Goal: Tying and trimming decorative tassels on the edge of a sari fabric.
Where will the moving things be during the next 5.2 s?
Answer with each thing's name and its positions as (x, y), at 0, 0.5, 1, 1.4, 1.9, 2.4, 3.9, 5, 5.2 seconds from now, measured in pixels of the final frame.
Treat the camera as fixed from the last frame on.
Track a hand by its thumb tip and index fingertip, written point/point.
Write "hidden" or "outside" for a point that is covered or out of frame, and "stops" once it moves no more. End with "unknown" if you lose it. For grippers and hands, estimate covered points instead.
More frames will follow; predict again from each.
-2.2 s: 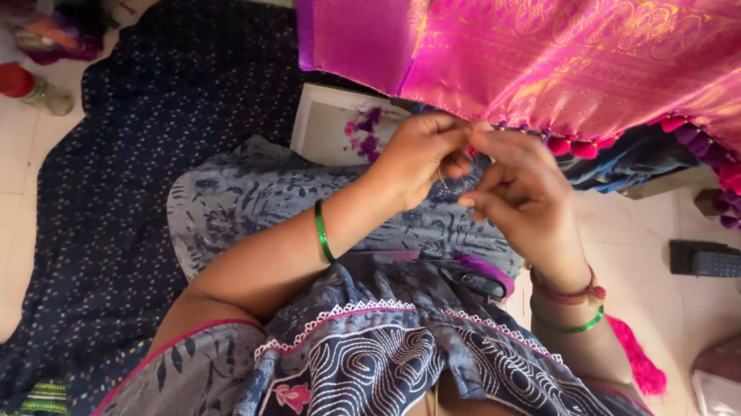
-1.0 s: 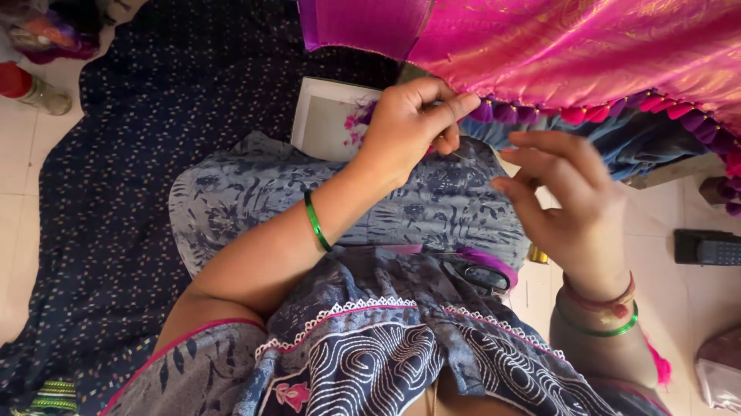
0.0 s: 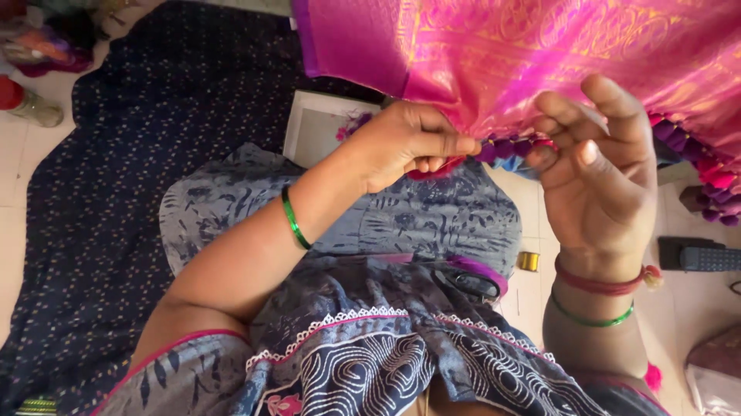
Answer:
pink and gold sari with tassels: (527, 64) (555, 17) (571, 24) (526, 40) (569, 42) (530, 44) (529, 44) (517, 47) (511, 47)
red silk thread bundle with needle: (438, 169) (453, 123) (438, 134) (418, 162) (422, 166) (427, 169) (442, 140) stops
thin gold thread: (504, 143) (481, 157) (461, 169) (461, 124) (461, 129) (462, 133) hidden hidden (446, 120)
left hand: (469, 140)/(460, 150) (451, 134)/(458, 130) (452, 130)/(447, 121) (441, 128)/(446, 126) (449, 128)/(449, 117) (447, 137)/(453, 131) (439, 118)/(433, 116) (431, 115)/(424, 111) (434, 114)/(435, 122)
right hand: (589, 147)/(596, 100) (443, 106)/(398, 66) (449, 97)/(428, 62) (480, 131)/(478, 117) (457, 103)/(452, 95) (476, 136)/(477, 130) (464, 119)/(461, 125) (458, 126)/(457, 126) (458, 125)/(458, 126)

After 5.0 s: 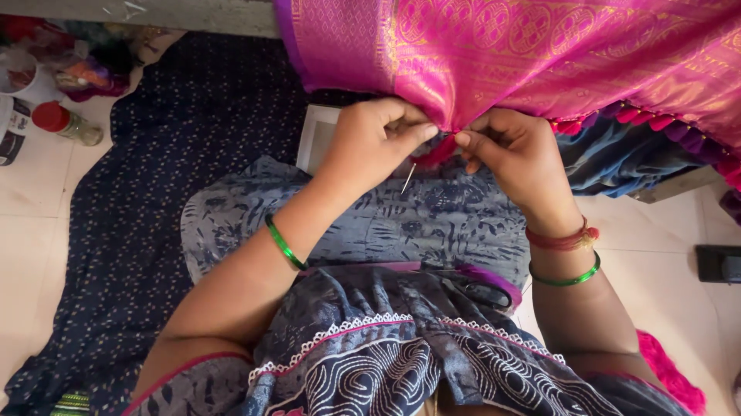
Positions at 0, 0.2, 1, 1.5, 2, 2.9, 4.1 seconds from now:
red silk thread bundle with needle: (438, 154) (441, 150) (428, 166) (430, 173) (433, 154) (446, 136) hidden
left hand: (432, 127)/(426, 124) (435, 126)/(437, 134) (420, 123)/(408, 128) (415, 198)/(419, 208) (441, 123)/(436, 133) (440, 144)/(434, 147) (452, 152)/(449, 147)
right hand: (460, 137)/(460, 137) (460, 136)/(460, 137) (450, 136)/(453, 137) (457, 130)/(458, 133) (457, 132)/(458, 133) (460, 134)/(465, 131) (477, 142)/(468, 123)

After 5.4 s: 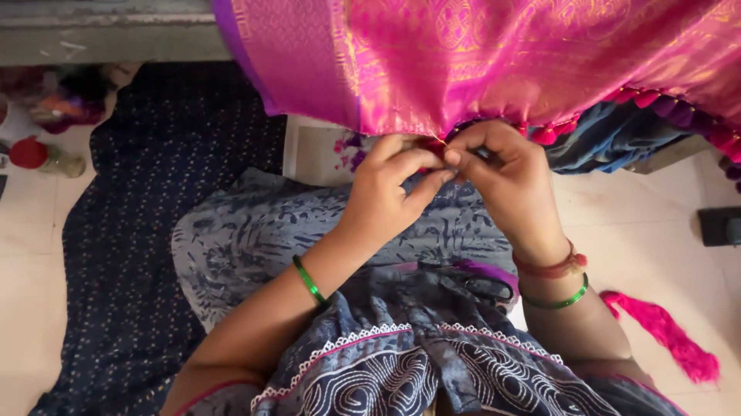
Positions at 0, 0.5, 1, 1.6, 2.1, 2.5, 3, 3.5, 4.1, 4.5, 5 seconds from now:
pink and gold sari with tassels: (480, 64) (478, 74) (489, 71) (480, 75) (464, 78) (459, 72) (427, 69) (399, 73) (430, 63) (438, 66) (419, 114)
red silk thread bundle with needle: (433, 150) (436, 169) (433, 166) (424, 178) (419, 168) (422, 149) (423, 153) (423, 158) (416, 178) (417, 177) (420, 173)
left hand: (443, 176)/(434, 165) (430, 148)/(452, 114) (423, 146)/(441, 121) (405, 166)/(420, 134) (416, 141)/(405, 140) (415, 130)/(407, 136) (433, 152)/(430, 144) (418, 148)/(410, 143) (425, 153)/(425, 145) (404, 137)/(405, 132) (419, 149)/(419, 147)
right hand: (451, 156)/(453, 150) (461, 147)/(466, 144) (463, 151)/(463, 147) (451, 150)/(454, 148) (452, 150)/(446, 142) (465, 155)/(446, 142) (447, 136)/(444, 129) (438, 145)/(424, 127) (442, 149)/(447, 141) (450, 141)/(462, 140) (449, 183)/(440, 177)

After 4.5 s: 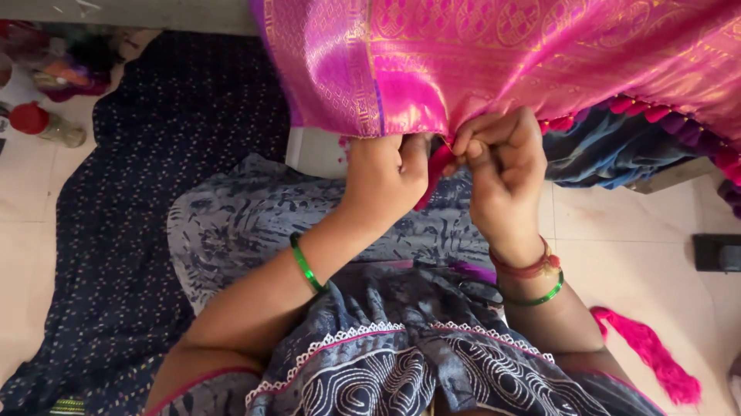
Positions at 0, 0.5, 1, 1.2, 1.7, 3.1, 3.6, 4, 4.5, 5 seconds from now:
pink and gold sari with tassels: (504, 58) (459, 108) (436, 113) (441, 96) (424, 61) (475, 41) (472, 71) (472, 71) (472, 71) (504, 51)
black-handled scissors: (465, 285) (465, 285) (465, 285) (479, 296) (487, 211) (470, 121) (493, 193) (451, 231) (454, 247) (454, 247)
red silk thread bundle with needle: (434, 173) (436, 169) (420, 110) (419, 123) (417, 154) (432, 110) (378, 178) (354, 226) (357, 179) (485, 170)
thin gold thread: (448, 144) (450, 129) (418, 108) (416, 106) (412, 103) hidden hidden hidden hidden hidden
left hand: (424, 132)/(426, 126) (436, 145)/(437, 143) (413, 112)/(408, 114) (410, 102)/(403, 107) (398, 110)/(395, 113) (428, 107)/(439, 107) (386, 161)/(395, 167) (336, 245)/(348, 248) (319, 197)/(324, 187) (449, 107)/(462, 112)
right hand: (471, 139)/(484, 139) (465, 182)/(457, 175) (486, 327)/(476, 296) (514, 327)/(504, 304) (530, 273)/(526, 269) (516, 184)/(558, 145) (528, 240)/(548, 212) (488, 247)/(489, 242) (411, 166)/(404, 159) (484, 151)/(484, 142)

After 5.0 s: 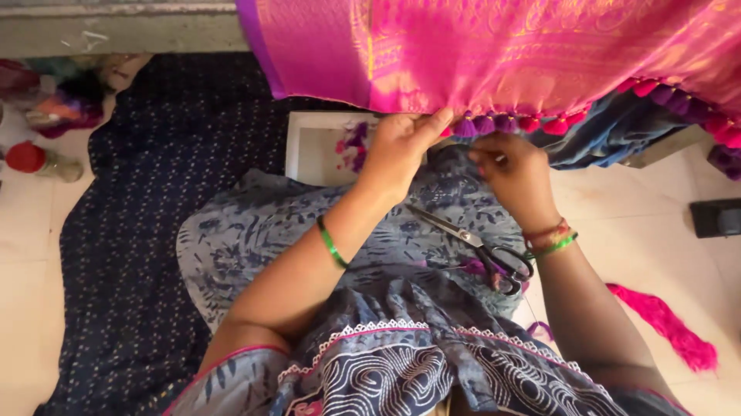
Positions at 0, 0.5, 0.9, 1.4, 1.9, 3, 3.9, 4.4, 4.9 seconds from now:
pink and gold sari with tassels: (498, 55) (484, 85) (484, 90) (456, 70) (473, 66) (470, 80) (501, 140) (489, 126) (477, 112)
pink plastic comb: (399, 265) (399, 265) (399, 265) (399, 265) (399, 265) (399, 265) (399, 265) (349, 288) (463, 187)
red silk thread bundle with needle: (483, 171) (458, 180) (430, 189) (418, 176) (434, 159) hidden (428, 166) (419, 158) (410, 150)
left hand: (444, 113)/(457, 117) (421, 154)/(424, 149) (425, 144)/(438, 151) (438, 143)/(451, 141) (429, 134)/(447, 133) (416, 153)/(420, 144) (435, 121)/(435, 142) unknown
right hand: (480, 153)/(480, 145) (444, 158)/(441, 156) (430, 159)/(423, 162) (458, 132)/(465, 130) (489, 93)/(486, 100) unknown

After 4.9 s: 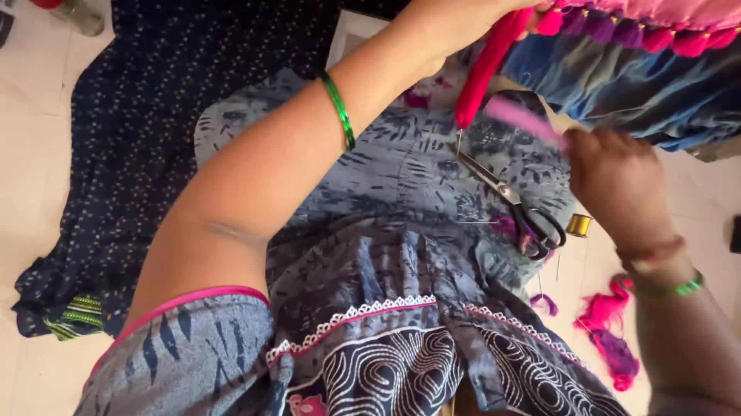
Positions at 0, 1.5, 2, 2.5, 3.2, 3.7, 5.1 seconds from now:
pink and gold sari with tassels: (643, 16) outside outside outside (612, 56) (627, 42) (676, 8)
black-handled scissors: (507, 193) (507, 193) (507, 193) (507, 193) (507, 193) (529, 207) (642, 154)
pink plastic comb: (538, 127) (612, 146) (644, 115) (522, 181) (420, 212) stops
red silk thread bundle with needle: (486, 67) (480, 90) (496, 76) (483, 81) (438, 112) (500, 50) (425, 79)
left hand: outside/(539, 9) (530, 17)/(526, 34) (539, 24)/(536, 50) (530, 18)/(524, 35) (513, 61)/(515, 22) (526, 0)/outside (537, 41)/(529, 39)
right hand: (572, 149)/(572, 147) (618, 162)/(582, 160) (609, 138)/(580, 117) (503, 203)/(492, 193) (558, 248)/(557, 233) (544, 248)/(548, 229) (634, 223)/(672, 206)

